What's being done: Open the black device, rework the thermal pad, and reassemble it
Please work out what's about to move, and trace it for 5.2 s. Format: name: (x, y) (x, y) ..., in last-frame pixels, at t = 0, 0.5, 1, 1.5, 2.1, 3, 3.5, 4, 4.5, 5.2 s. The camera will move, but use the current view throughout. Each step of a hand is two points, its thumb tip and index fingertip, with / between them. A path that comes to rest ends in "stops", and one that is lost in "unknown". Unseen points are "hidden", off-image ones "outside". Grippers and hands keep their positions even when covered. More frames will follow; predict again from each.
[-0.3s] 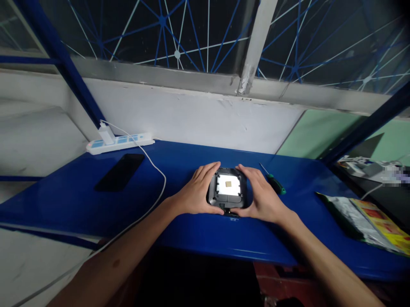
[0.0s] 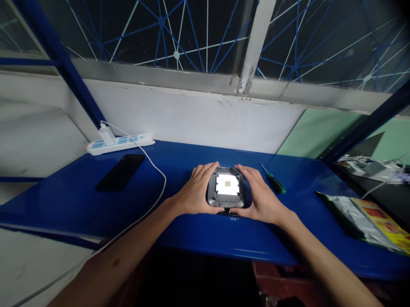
left hand: (223, 211)/(221, 162) (222, 211)/(220, 161) (221, 209)/(222, 162) (222, 208)/(230, 165) (233, 210)/(240, 161) (223, 205)/(220, 152) (222, 208)/(233, 169) (223, 204)/(228, 167) (222, 209)/(227, 166) (222, 214)/(228, 171)
right hand: (231, 213)/(237, 166) (234, 211)/(240, 165) (233, 210)/(245, 162) (232, 211)/(245, 164) (233, 216)/(254, 159) (233, 208)/(249, 159) (234, 210)/(245, 164) (236, 208)/(250, 161) (235, 212)/(248, 161) (236, 216)/(243, 163)

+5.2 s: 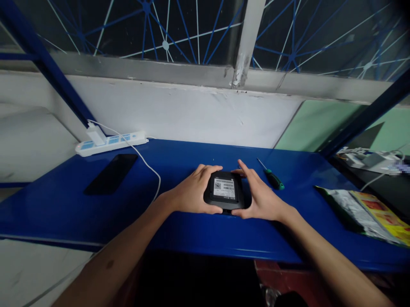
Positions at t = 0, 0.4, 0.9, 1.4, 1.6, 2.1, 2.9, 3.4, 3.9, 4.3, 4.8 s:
black device cover with white label: (224, 189) (223, 193) (222, 194) (222, 195) stops
screwdriver with clear and red handle: hidden (253, 177) (253, 177) (253, 177) (253, 177) (253, 177) (242, 167) (253, 162) (235, 162) (232, 164) (235, 161)
left hand: (218, 213)/(224, 169) (218, 216)/(224, 176) (218, 219)/(225, 178) (217, 214)/(221, 173) (218, 214)/(220, 173) (219, 215)/(219, 174) (218, 217)/(223, 183) (197, 161)/(201, 158) (216, 193)/(215, 180) (220, 219)/(221, 187) (217, 226)/(222, 186)
right hand: (233, 215)/(239, 160) (233, 216)/(233, 165) (232, 217)/(232, 167) (233, 221)/(229, 170) (231, 220)/(229, 171) (230, 220)/(228, 172) (242, 169)/(240, 163) (259, 159)/(263, 149) (243, 164)/(249, 162) (238, 165)/(244, 164) (246, 160)/(252, 159)

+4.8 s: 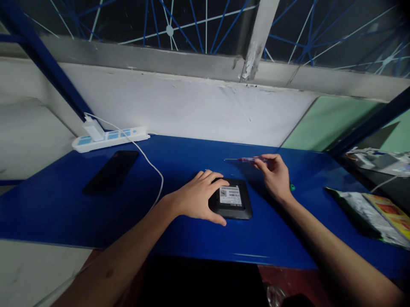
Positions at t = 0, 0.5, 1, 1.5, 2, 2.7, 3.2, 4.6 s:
screwdriver with clear and red handle: (244, 159) (255, 166) (253, 168) (254, 168) (255, 165) (253, 165) (259, 175) (257, 175)
left hand: (226, 229)/(229, 186) (221, 221)/(225, 183) stops
right hand: (256, 159)/(262, 158) (268, 154)/(268, 152) (265, 156)/(265, 153) (265, 156)/(265, 152) (266, 156)/(268, 152) (265, 156)/(268, 153) (266, 157)/(263, 156) (265, 160)/(263, 155)

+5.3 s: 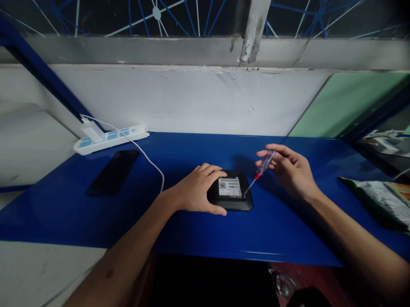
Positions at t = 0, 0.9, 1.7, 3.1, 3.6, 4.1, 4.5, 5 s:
black device cover with white label: (230, 190) (230, 190) (232, 191) (243, 205) (241, 197) stops
screwdriver with clear and red handle: (260, 173) (259, 176) (263, 168) (243, 153) (250, 173) (248, 176) stops
left hand: (225, 217)/(229, 177) (225, 216)/(229, 177) (228, 221)/(230, 179) (241, 231)/(240, 183) (238, 225)/(234, 176) stops
right hand: (272, 152)/(266, 148) (274, 155)/(268, 152) (278, 151)/(275, 146) (262, 141)/(263, 137) (265, 157)/(263, 152) (263, 159)/(260, 154) (259, 161)/(257, 155) (258, 160)/(257, 156)

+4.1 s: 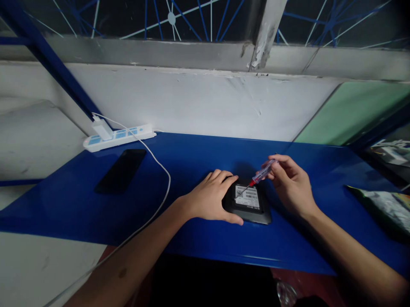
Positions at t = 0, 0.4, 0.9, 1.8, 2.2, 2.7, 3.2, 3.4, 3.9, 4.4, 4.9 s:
screwdriver with clear and red handle: (256, 180) (253, 181) (252, 180) (276, 167) stops
right hand: (271, 164)/(269, 159) (268, 166)/(265, 160) (266, 165)/(265, 160) (288, 152)/(292, 146) (286, 154)/(289, 148) (283, 155)/(288, 145) (284, 154)/(286, 147) (285, 154)/(284, 146) (288, 154)/(284, 142) (291, 154)/(285, 142) (284, 155)/(283, 144)

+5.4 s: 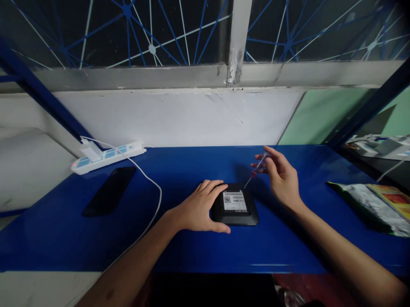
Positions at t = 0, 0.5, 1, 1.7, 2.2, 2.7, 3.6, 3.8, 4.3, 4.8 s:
black device cover with white label: (234, 204) (235, 204) (232, 201) (228, 193) stops
screwdriver with clear and red handle: (256, 171) (255, 171) (258, 170) (251, 181) stops
left hand: (229, 236)/(230, 187) (229, 236)/(230, 187) (227, 231)/(226, 185) (223, 218)/(221, 179) stops
right hand: (267, 159)/(264, 147) (262, 160)/(262, 148) (263, 160)/(269, 144) (253, 170)/(254, 156) (262, 164)/(256, 157) (260, 165)/(256, 155) (263, 165)/(255, 157) (258, 166)/(257, 158) (255, 168)/(256, 157) (259, 167)/(255, 158)

